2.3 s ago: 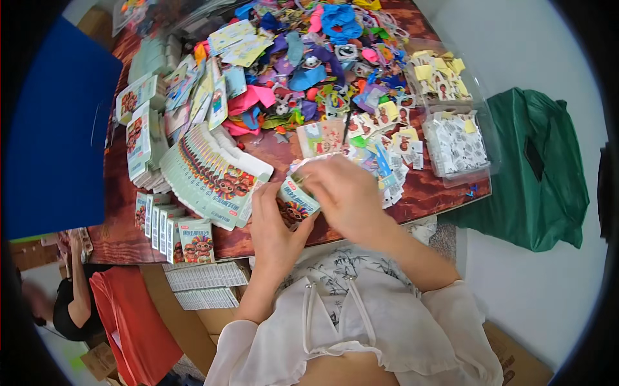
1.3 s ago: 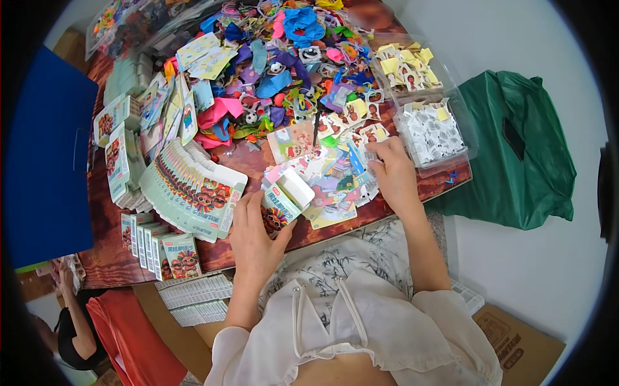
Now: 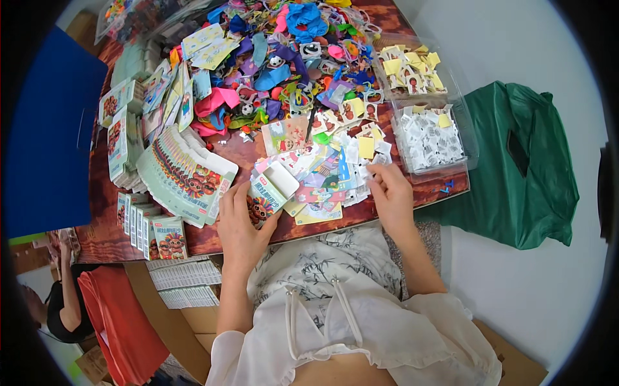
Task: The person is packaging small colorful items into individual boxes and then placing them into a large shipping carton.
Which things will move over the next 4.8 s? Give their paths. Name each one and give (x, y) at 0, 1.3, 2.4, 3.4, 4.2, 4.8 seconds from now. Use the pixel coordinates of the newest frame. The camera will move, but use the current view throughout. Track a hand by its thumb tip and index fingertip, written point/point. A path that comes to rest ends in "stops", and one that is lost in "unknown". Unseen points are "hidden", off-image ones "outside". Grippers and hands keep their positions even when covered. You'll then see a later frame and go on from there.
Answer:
mint green cartoon box: (268, 196) (262, 208) (293, 195) (292, 197) (279, 200) (273, 193)
small white and yellow stickers: hidden (376, 145) (361, 157) (369, 160) (287, 180) hidden
left hand: (273, 215)/(248, 185) (268, 231)/(242, 193) (291, 220)/(269, 180) (289, 220)/(269, 182) (285, 217)/(264, 179) (291, 211)/(253, 176)
right hand: (373, 180)/(371, 169) (373, 148)/(377, 139) (361, 155)/(358, 141) (365, 157)/(367, 157) (293, 185)/(294, 181) (287, 203)/(284, 185)

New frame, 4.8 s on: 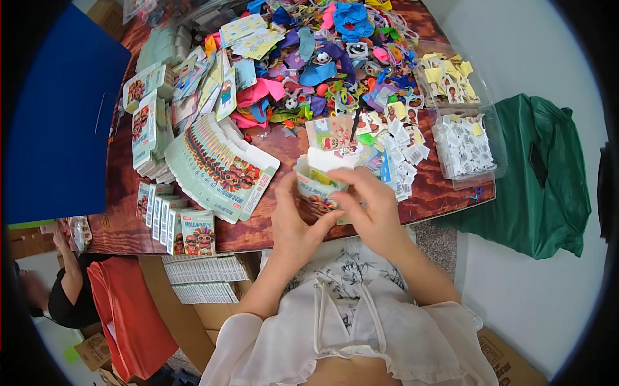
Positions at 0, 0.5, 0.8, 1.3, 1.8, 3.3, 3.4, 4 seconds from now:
mint green cartoon box: (317, 190) (337, 215) (337, 212) (338, 214) (333, 222) (199, 226) (199, 225) (197, 231)
mint green cartoon box: (248, 180) (248, 180) (248, 180) (248, 180) (248, 180) (289, 157) (290, 157) (295, 176)
mint green cartoon box: hidden hidden hidden hidden hidden (240, 177) (240, 177) (228, 143)
fanned stack of flat boxes: (215, 167) (215, 167) (215, 167) (215, 167) (215, 167) (215, 167) (215, 167) (204, 152)
left hand: (333, 210)/(296, 171) (330, 225)/(320, 186) (329, 224)/(315, 186) (329, 224)/(314, 183) (327, 230)/(328, 190) (210, 231)/(184, 215) (213, 230)/(187, 214) (248, 177)/(252, 161)
right hand: (334, 200)/(332, 182) (357, 192)/(342, 181) (346, 196)/(341, 190) (351, 197)/(348, 189) (350, 208)/(338, 195) (311, 156)/(317, 145) (313, 156)/(318, 148) (321, 174)/(325, 166)

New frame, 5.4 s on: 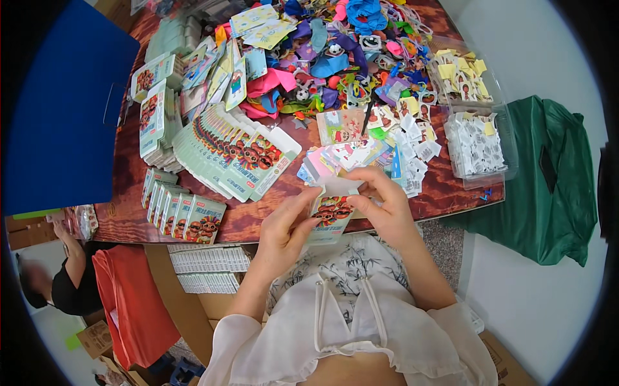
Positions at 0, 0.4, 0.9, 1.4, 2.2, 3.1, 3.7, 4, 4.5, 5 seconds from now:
mint green cartoon box: (331, 213) (334, 220) (335, 224) (305, 192) (310, 186) (322, 183) (308, 183) (308, 183) (304, 185) (306, 189)
peach illustrated card: (340, 126) (340, 126) (340, 126) (340, 126) (336, 160) hidden hidden hidden hidden hidden
small blue and yellow toy: hidden hidden hidden hidden hidden hidden (314, 132) (314, 132) (320, 169) hidden
left hand: (312, 222)/(314, 189) (323, 229)/(314, 189) (325, 229)/(314, 182) (320, 212)/(287, 154) (310, 207)/(293, 161) (322, 204)/(301, 163) (310, 206)/(287, 166) (309, 205)/(287, 166) (312, 205)/(286, 168) (319, 205)/(292, 170)
right hand: (349, 198)/(346, 179) (344, 204)/(344, 198) (353, 206)/(345, 193) (337, 164)/(331, 160) (358, 153)/(364, 151) (359, 94)/(363, 92) (360, 117)/(356, 116) (337, 125)/(336, 121) (327, 165)/(328, 157) (315, 163)/(305, 151)

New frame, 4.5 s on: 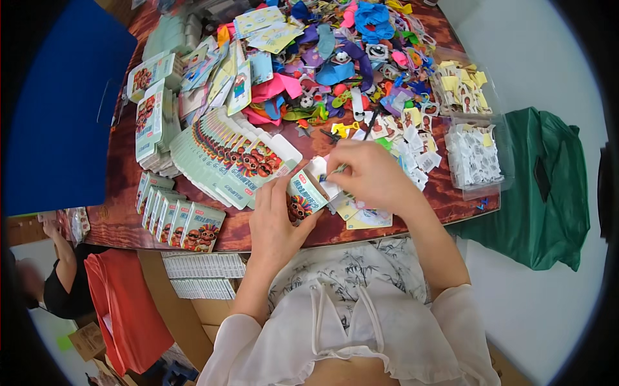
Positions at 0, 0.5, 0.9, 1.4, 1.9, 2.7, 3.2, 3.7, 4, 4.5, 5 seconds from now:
mint green cartoon box: (307, 194) (309, 198) (309, 199) (311, 200) (318, 197) (320, 202) (325, 198) (323, 198) stops
small white and yellow stickers: hidden hidden hidden hidden hidden hidden (412, 144) (405, 141) (416, 147) (416, 119) (404, 144)
left hand: (313, 214)/(288, 176) (320, 214)/(294, 178) (319, 216)/(296, 179) (321, 215)/(299, 177) (323, 216)/(302, 176) (326, 219)/(308, 178) (321, 219)/(305, 180) (320, 220)/(303, 181) stops
right hand: (331, 174)/(331, 166) (320, 173)/(310, 160) (331, 188)/(320, 166) (336, 200)/(324, 178) (341, 201)/(340, 169) (342, 200)/(339, 191) (411, 157)/(411, 150) (411, 146)/(418, 144) (416, 148)/(416, 140) (411, 123)/(411, 107) (397, 150)/(399, 140)

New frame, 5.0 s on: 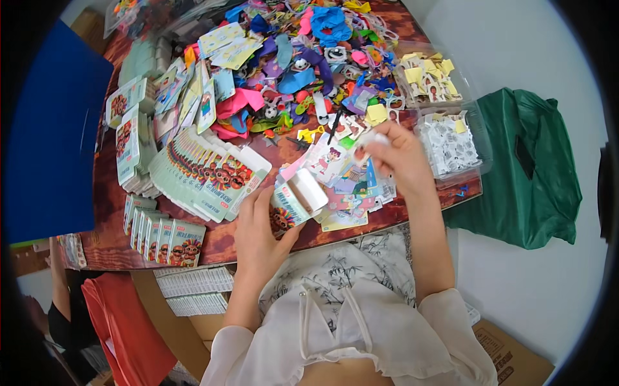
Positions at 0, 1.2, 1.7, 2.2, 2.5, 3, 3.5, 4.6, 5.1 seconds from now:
mint green cartoon box: (295, 202) (309, 215) (313, 220) (314, 222) (319, 226) (313, 227) (230, 229) (193, 237) (193, 237)
mint green cartoon box: (238, 180) (238, 180) (238, 180) (238, 180) (238, 180) (238, 180) (238, 180) (287, 238) (301, 233)
left hand: (298, 225)/(272, 188) (309, 224)/(280, 184) (307, 231)/(294, 197) (307, 235)/(291, 194) (311, 236)/(293, 194) (306, 234)/(298, 199) (235, 249)/(217, 225) (307, 281)/(310, 228) (283, 215)/(303, 208)
right hand: (366, 148)/(367, 138) (319, 195)/(326, 169) (329, 198)/(322, 191) (318, 202)/(321, 197) (323, 203)/(324, 200) (330, 216)/(321, 208) (284, 209)/(278, 190) (304, 234)/(302, 219) (306, 219)/(297, 210)

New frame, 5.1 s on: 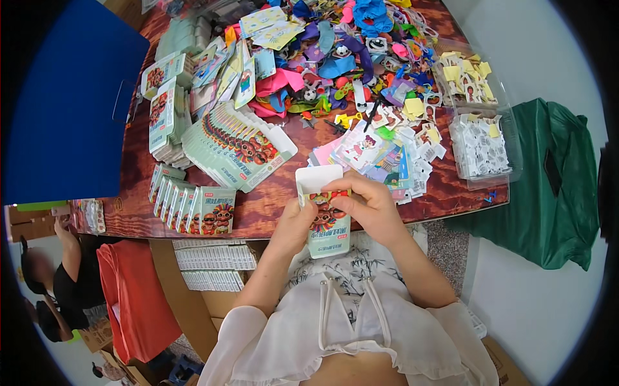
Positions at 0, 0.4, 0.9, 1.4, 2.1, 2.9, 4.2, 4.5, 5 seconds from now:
mint green cartoon box: (327, 216) (338, 206) (338, 214) (342, 220) (313, 193) (324, 195) (317, 200) (310, 189) (315, 187)
pink cartoon girl card: (362, 148) (362, 148) (362, 148) (362, 148) (362, 148) (379, 153) (337, 194) (312, 184) hidden
left hand: (311, 197)/(331, 193) (321, 215)/(315, 181) (322, 217)/(314, 185) (326, 224)/(317, 176) (331, 221)/(297, 156) (325, 217)/(308, 175) (315, 219)/(299, 178) (314, 210)/(292, 171) (319, 214)/(305, 166)
right hand: (333, 204)/(326, 193) (347, 189)/(337, 184) (344, 196)/(342, 185) (348, 188)/(349, 187) (347, 172)/(342, 168) (393, 154)/(383, 132) (336, 187)/(343, 176) (340, 180)/(339, 165) (381, 105)/(382, 86)

